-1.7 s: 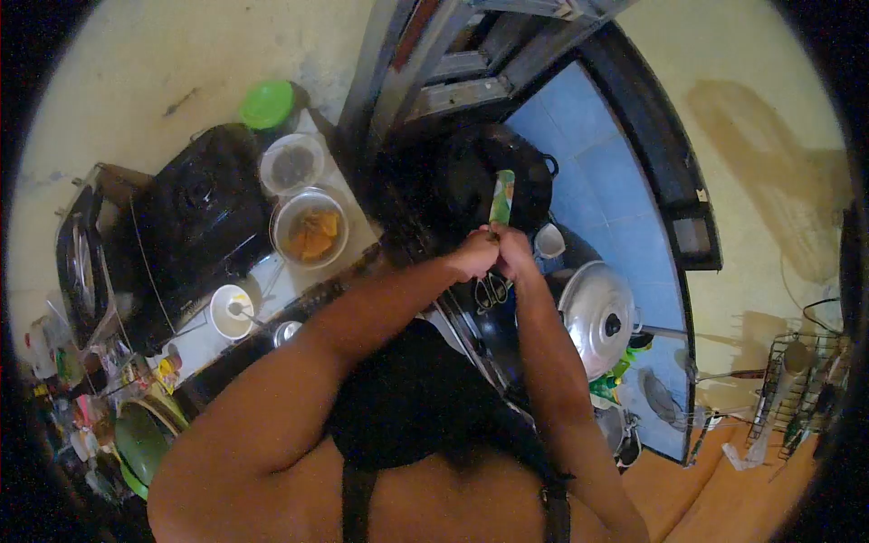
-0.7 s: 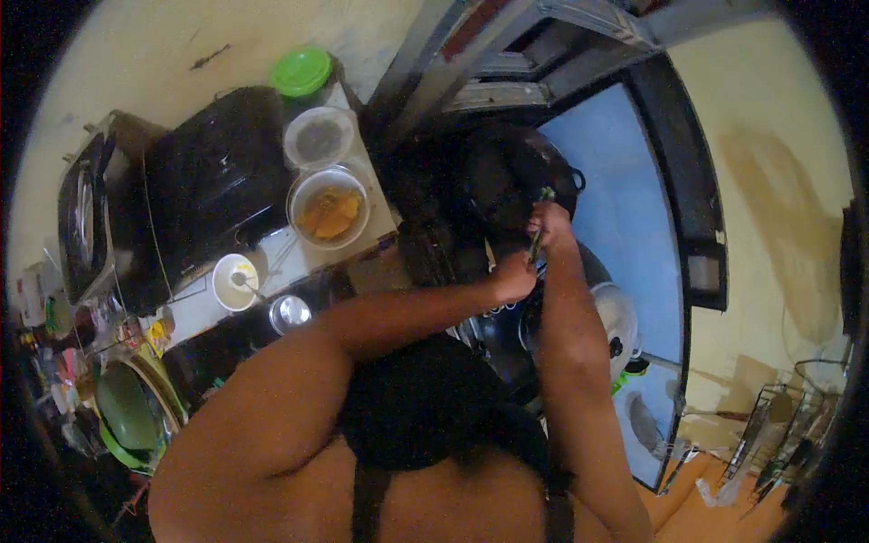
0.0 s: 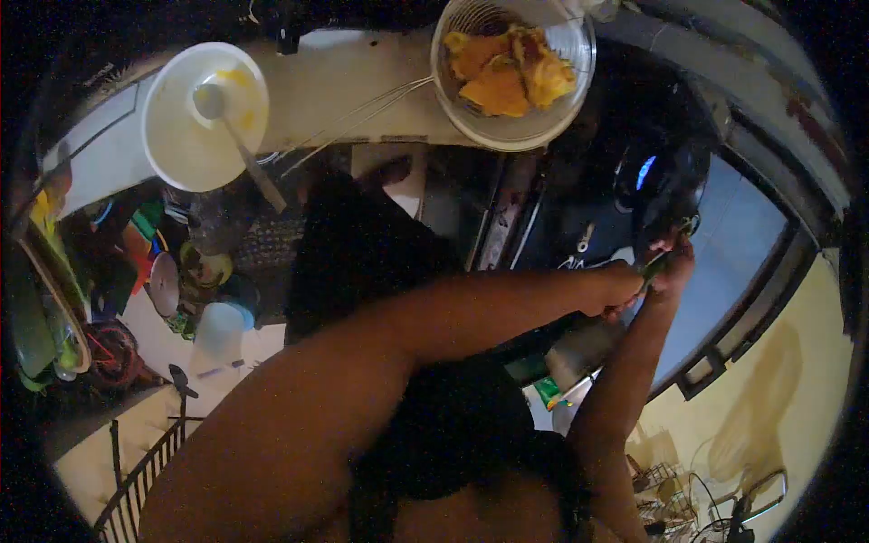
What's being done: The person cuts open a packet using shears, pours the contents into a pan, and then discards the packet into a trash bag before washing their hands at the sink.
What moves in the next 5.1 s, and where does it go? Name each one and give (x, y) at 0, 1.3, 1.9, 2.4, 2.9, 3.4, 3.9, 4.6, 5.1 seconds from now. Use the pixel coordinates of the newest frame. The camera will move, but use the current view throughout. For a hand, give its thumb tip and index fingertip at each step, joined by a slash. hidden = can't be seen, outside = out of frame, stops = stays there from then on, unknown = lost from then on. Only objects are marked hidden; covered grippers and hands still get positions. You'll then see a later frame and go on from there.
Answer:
green plastic packet: (659, 263) (668, 281) (695, 288) (708, 290) (709, 296) (686, 290) (671, 292) (666, 286) (654, 273)
left hand: (644, 282)/(640, 294) (641, 304)/(632, 299) (674, 308)/(665, 317) (684, 303)/(677, 301) (685, 300)/(675, 301) (670, 321)/(656, 314) (652, 323)/(645, 313) (661, 344)/(652, 333) (659, 347)/(650, 336)
right hand: (679, 230)/(671, 225) (699, 247)/(695, 247) (723, 265)/(716, 257) (690, 298)/(684, 282) (693, 307)/(686, 299) (687, 272)/(680, 267) (697, 254)/(688, 254) (681, 224)/(673, 226) (662, 201)/(654, 202)

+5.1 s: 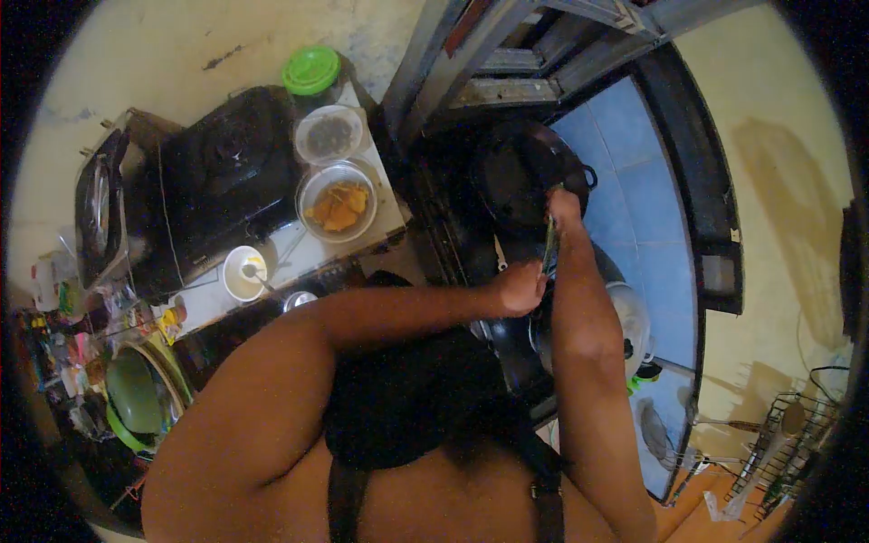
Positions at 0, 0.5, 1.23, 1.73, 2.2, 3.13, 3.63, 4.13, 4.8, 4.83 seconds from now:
green plastic packet: (551, 238) (540, 231) (547, 193) (547, 200) (549, 224) (544, 227) (539, 224) (544, 225) (544, 198) (543, 196)
left hand: (546, 276)/(534, 275) (528, 258)/(533, 266) (526, 235)/(527, 239) (533, 233)/(530, 240) (530, 253)/(525, 257) (541, 247)/(531, 264) (529, 238)/(523, 256) (546, 246)/(535, 259) (528, 220)/(535, 237) (529, 218)/(534, 235)
right hand: (549, 188)/(546, 194) (568, 173)/(557, 178) (530, 211)/(518, 211) (531, 217)/(521, 218) (551, 201)/(541, 207) (556, 195)/(546, 196) (553, 199)/(544, 197) (551, 188)/(544, 193) (559, 190)/(539, 185) (556, 193)/(536, 189)

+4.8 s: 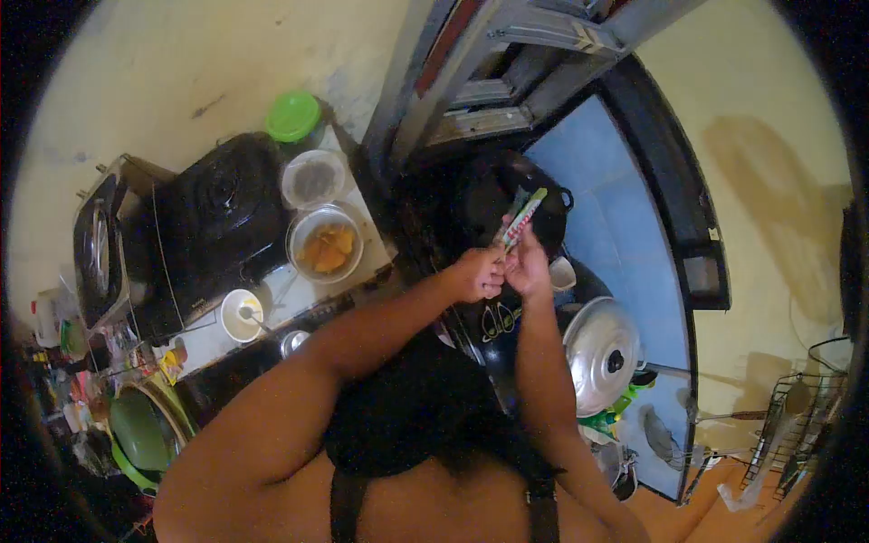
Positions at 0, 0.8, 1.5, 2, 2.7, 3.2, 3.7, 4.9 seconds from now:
green plastic packet: (517, 224) (521, 211) (509, 214) (511, 223) (512, 228) (509, 255) (523, 260) (517, 260)
left hand: (506, 246)/(512, 261) (491, 248)/(494, 257) (490, 248)/(494, 258) (493, 267)/(488, 263) (500, 276)/(499, 277) (499, 289)/(496, 295) (516, 293)/(514, 297) (514, 280)/(508, 297)
right hand: (530, 220)/(510, 218) (498, 245)/(487, 242) (506, 246)/(488, 246) (500, 245)/(489, 246) (501, 240)/(490, 245) (515, 231)/(507, 233) (522, 223)/(523, 228) (522, 243)/(511, 248)

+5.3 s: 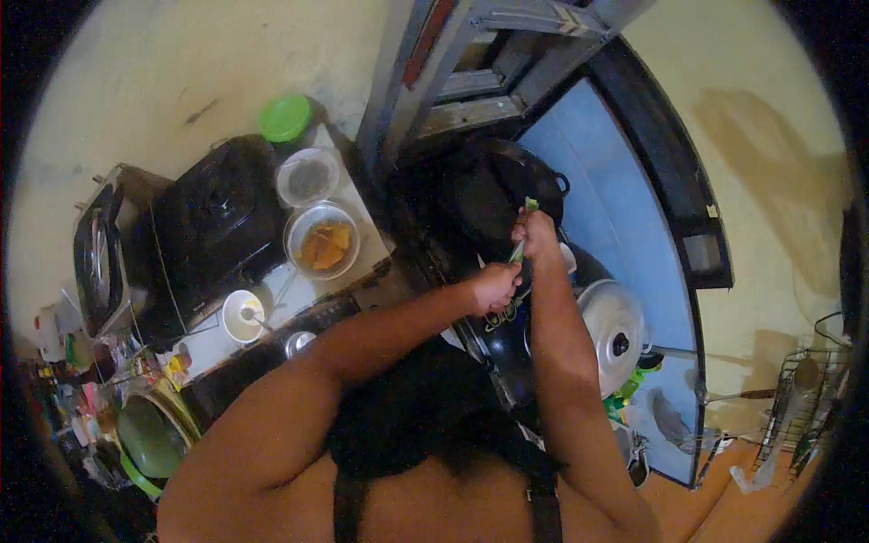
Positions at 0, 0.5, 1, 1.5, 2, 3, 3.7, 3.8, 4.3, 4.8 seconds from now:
green plastic packet: (520, 243) (517, 248) (514, 205) (511, 215) (510, 209) (498, 238) (508, 240) (511, 240) (535, 251) (535, 246)
left hand: (519, 261)/(517, 281) (502, 254)/(514, 272) (499, 245)/(498, 246) (500, 250)/(499, 255) (495, 252)/(498, 252) (492, 275)/(490, 279) (514, 266)/(510, 276) (518, 267)/(516, 277) (537, 267)/(538, 278) (539, 261)/(541, 272)
right hand: (525, 208)/(521, 206) (532, 193)/(529, 199) (510, 211)/(494, 223) (499, 231)/(481, 233) (488, 236)/(474, 242) (495, 225)/(487, 233) (509, 216)/(499, 227) (513, 214)/(504, 222) (532, 205)/(531, 215) (537, 198)/(531, 210)

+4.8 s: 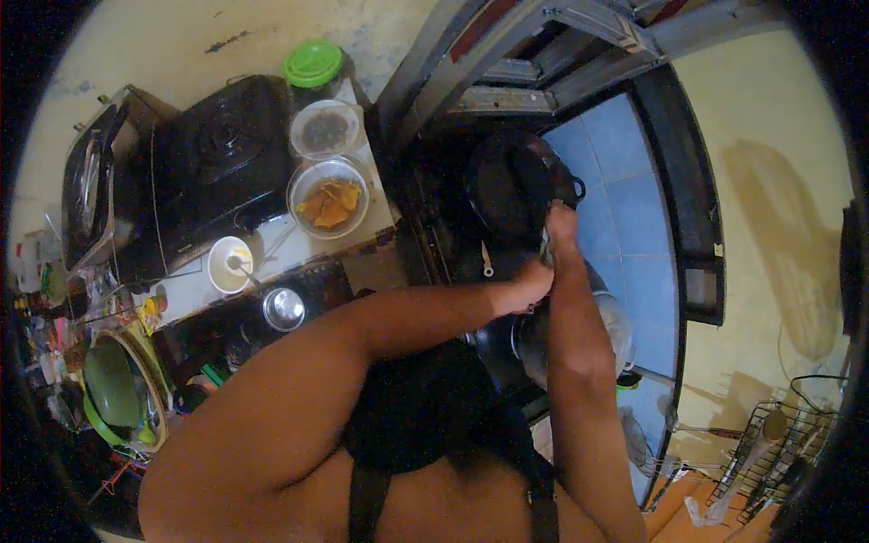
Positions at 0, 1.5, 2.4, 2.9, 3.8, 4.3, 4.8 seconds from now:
green plastic packet: (546, 244) (540, 244) (525, 233) (527, 201) (520, 211) (535, 245) (536, 246)
left hand: (550, 261)/(549, 272) (539, 266)/(537, 277) (505, 268)/(508, 276) (505, 246)/(506, 250) (517, 261)/(513, 265) (524, 282)/(524, 283) (531, 276)/(531, 281)
right hand: (555, 198)/(547, 208) (551, 200)/(548, 208) (559, 181)/(543, 185) (508, 235)/(493, 234) (519, 211)/(507, 215) (547, 200)/(543, 205) (547, 198)/(542, 202)

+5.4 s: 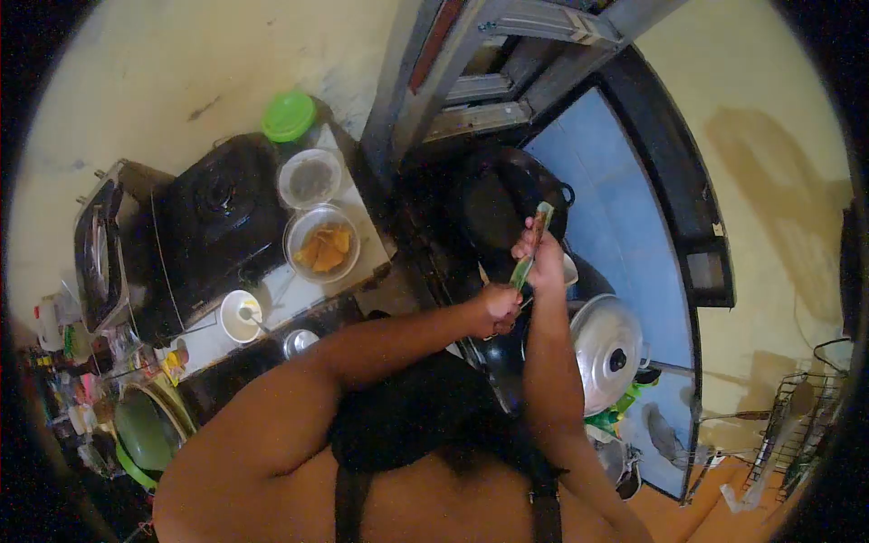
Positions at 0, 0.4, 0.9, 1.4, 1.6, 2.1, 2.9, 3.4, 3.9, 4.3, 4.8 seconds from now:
green plastic packet: (530, 251) (528, 258) (535, 249) (528, 245) (531, 254) (528, 235) (482, 225) (520, 269) (578, 430) (624, 496) (570, 534)
left hand: (520, 294)/(517, 296) (527, 297)/(522, 306) (531, 296)/(528, 302) (525, 289)/(526, 295) (524, 293)/(524, 296) (517, 263)/(509, 265) (463, 264)/(463, 268) (490, 311)/(493, 305) (546, 463)/(546, 451) (598, 517)/(598, 507) outside/(550, 540)
right hand: (545, 219)/(530, 214) (543, 212)/(532, 217) (548, 197)/(537, 208) (526, 218)/(520, 226) (536, 215)/(524, 223) (545, 187)/(538, 193) (529, 370)/(534, 358) (550, 479)/(555, 478) (569, 464)/(571, 461) (572, 474)/(570, 473) (562, 542)/(558, 540)

